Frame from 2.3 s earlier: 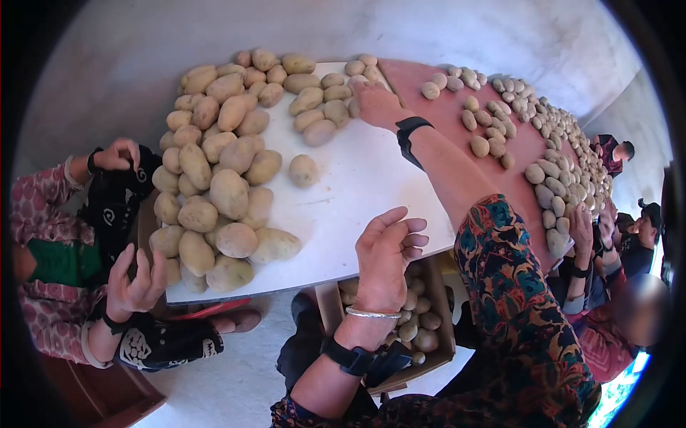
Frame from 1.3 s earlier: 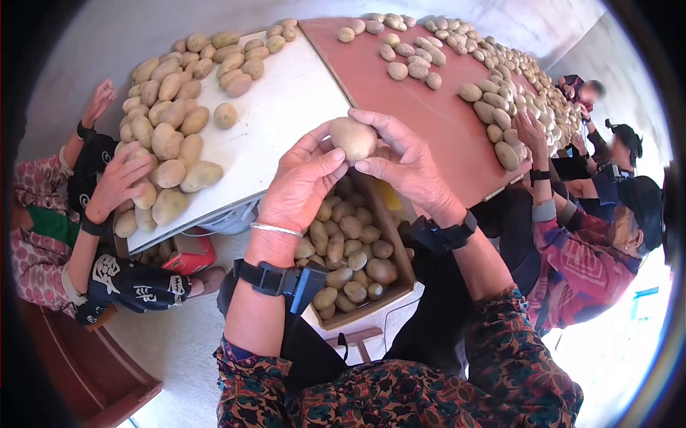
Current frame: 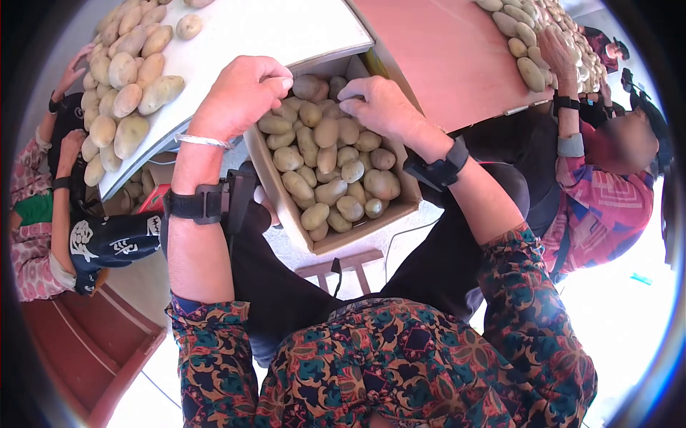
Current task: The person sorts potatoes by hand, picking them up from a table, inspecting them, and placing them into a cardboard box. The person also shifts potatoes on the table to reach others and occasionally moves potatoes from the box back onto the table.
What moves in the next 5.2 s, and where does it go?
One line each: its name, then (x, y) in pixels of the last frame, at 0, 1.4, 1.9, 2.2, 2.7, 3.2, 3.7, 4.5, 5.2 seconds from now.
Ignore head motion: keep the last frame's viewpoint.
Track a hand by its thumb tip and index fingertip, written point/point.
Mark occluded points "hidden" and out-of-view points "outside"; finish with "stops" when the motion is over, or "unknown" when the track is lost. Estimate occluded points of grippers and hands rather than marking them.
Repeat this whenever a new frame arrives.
round tan potato: hidden (302, 116) (263, 104) (288, 23) outside outside stops
mottled oblong potato: hidden hidden hidden hidden hidden hidden hidden (274, 140) outside
left hand: (287, 81)/(287, 81) (218, 51)/(217, 52) (215, 62)/(214, 59) (213, 63)/(210, 60) (220, 56)/(217, 53) (212, 53)/(211, 50) (216, 46)/(214, 46) stops
right hand: (345, 104)/(345, 99) (304, 130)/(305, 111) (257, 107)/(262, 84) (279, 12)/(281, 9) outside (299, 137)/(303, 126) (267, 146)/(261, 121) (278, 156)/(274, 129) outside

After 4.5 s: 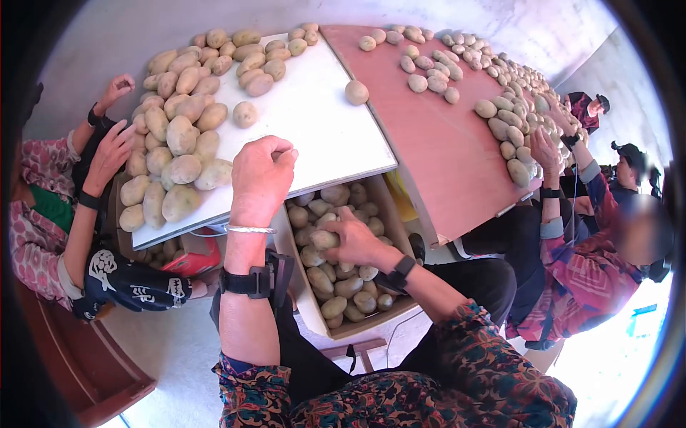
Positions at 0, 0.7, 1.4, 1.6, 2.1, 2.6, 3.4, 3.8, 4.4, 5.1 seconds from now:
mottled oblong potato: (324, 239) (339, 87) (304, 92) stops
small oval potato: hidden (325, 94) (315, 76) stops
pinkish tan potato: hidden hidden hidden hidden hidden hidden (342, 256) (351, 193) (327, 85) (327, 85)
greyish tan potato: hidden hidden hidden hidden hidden hidden hidden (368, 219) (356, 115) (362, 116)
right hand: (326, 253)/(322, 228) (325, 93)/(331, 89) (342, 116)/(337, 117) (338, 215)/(339, 214) (333, 270)/(348, 251) (345, 272)/(350, 257) (341, 263)/(349, 259) (356, 206)/(356, 201) (343, 124)/(349, 111) (364, 132)/(360, 117)

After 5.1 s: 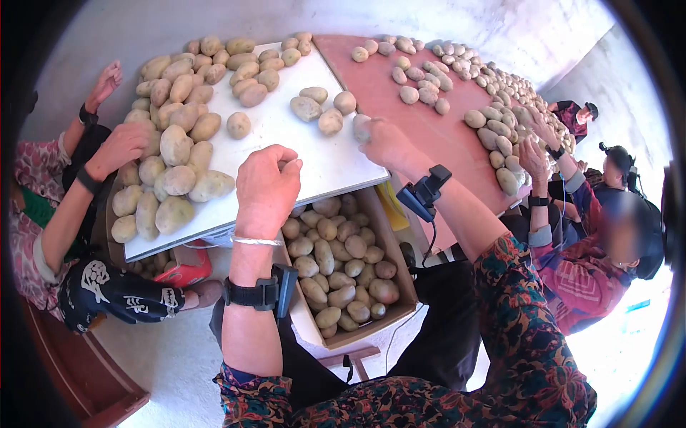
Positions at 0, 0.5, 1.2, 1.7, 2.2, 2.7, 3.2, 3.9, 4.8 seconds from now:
greyish tan potato: (362, 128) (348, 106) (353, 97) stops
yellowish oval potato: hidden hidden hidden hidden hidden (361, 302) (398, 162) (409, 133) (409, 133)
large pale round potato: (384, 291) (384, 291) (384, 291) (384, 291) (384, 291) (384, 291) (384, 291) (401, 286) (420, 189)
left hand: (293, 163)/(289, 160) (291, 163)/(288, 161) (284, 166)/(280, 163) (309, 221)/(309, 214) (332, 287)/(327, 281) (349, 300)/(336, 295) (356, 143)/(362, 149) (404, 292)/(392, 272) (405, 194)/(369, 184)
right hand: (366, 146)/(361, 131) (353, 130)/(345, 123) (337, 134)/(336, 130) (421, 165)/(422, 152) (489, 170)/(483, 163) (502, 176)/(495, 174) (488, 178)/(482, 168) (492, 163)/(485, 152) (489, 172)/(482, 164)

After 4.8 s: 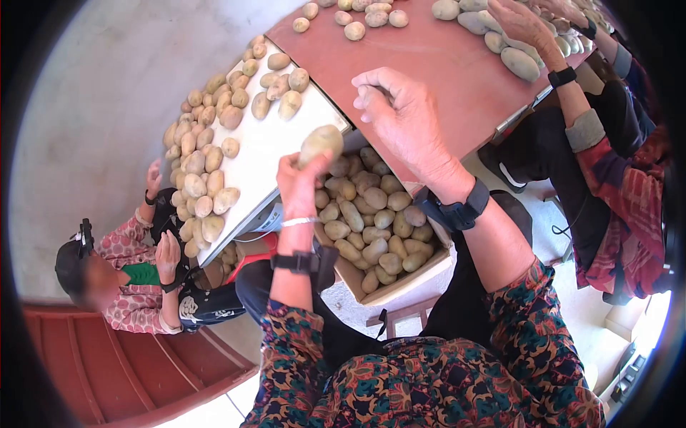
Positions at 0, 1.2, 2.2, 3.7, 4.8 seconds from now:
large pale round potato: (322, 147) (326, 116) stops
left hand: (329, 154)/(308, 157) (358, 191)/(357, 195) (427, 240)/(431, 238) (297, 140)/(279, 129) (388, 272)/(387, 251)
right hand: (367, 90)/(357, 86) (371, 76)/(362, 75) (329, 84)/(328, 90) (370, 107)/(360, 97) (378, 96)/(369, 94)

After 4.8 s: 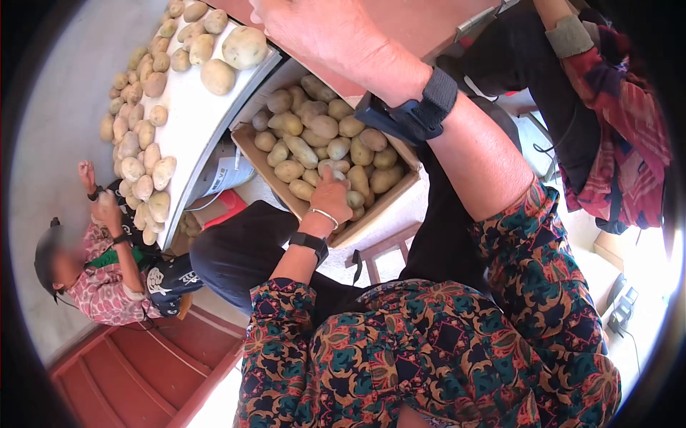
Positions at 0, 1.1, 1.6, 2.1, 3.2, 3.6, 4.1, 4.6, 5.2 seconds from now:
large lumpy potato: hidden (188, 46) (222, 20) stops
greenish oblong potato: hidden hidden (174, 85) (191, 53) (204, 54) stops
tan oval potato: hidden hidden hidden hidden hidden hidden hidden (269, 130) (186, 78)
reddish potato: hidden hidden hidden hidden hidden hidden hidden (278, 164) (194, 99)
left hand: (349, 210)/(345, 187) (183, 48)/(179, 43) (177, 83)/(183, 87) (184, 70)/(177, 64) (369, 151)/(373, 135) (318, 146)/(319, 144) (336, 135)/(318, 112) (267, 140)/(257, 120) (188, 83)/(176, 76)
right hand: outside (252, 0)/outside (248, 1)/outside (245, 10)/(240, 5) outside outside outside/(249, 0) outside (257, 2)/(249, 1)

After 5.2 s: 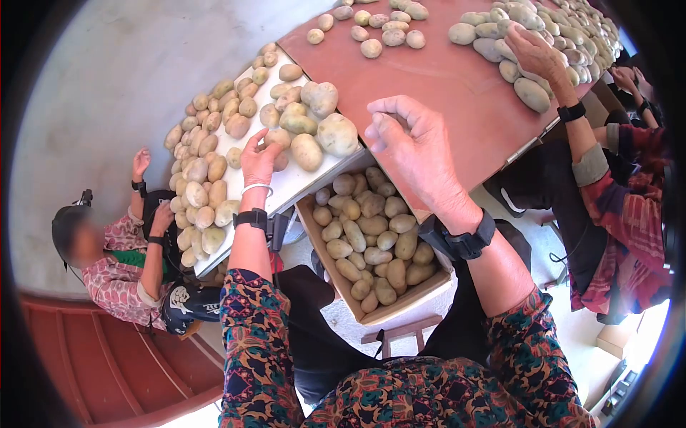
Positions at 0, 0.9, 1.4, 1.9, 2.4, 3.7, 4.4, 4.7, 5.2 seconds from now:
pale oval potato: hidden hidden hidden hidden hidden (287, 204) (282, 154) stops
yellow-brown oval potato: hidden hidden hidden hidden hidden (267, 218) (266, 168) (263, 166) (260, 166)
left hand: (279, 144)/(266, 131) (279, 164)/(260, 152) (270, 175)/(256, 159) (343, 265)/(349, 258) (345, 275)/(352, 259) (292, 212)/(282, 197) (277, 175)/(260, 155) (270, 172)/(251, 157) (266, 175)/(258, 174)
right hand: (380, 120)/(371, 113) (370, 120)/(361, 113) (373, 115)/(364, 108) (386, 106)/(372, 104) (387, 102)/(375, 104) (373, 119)/(365, 112) (355, 125)/(349, 116) (354, 125)/(347, 116) (356, 122)/(353, 111)

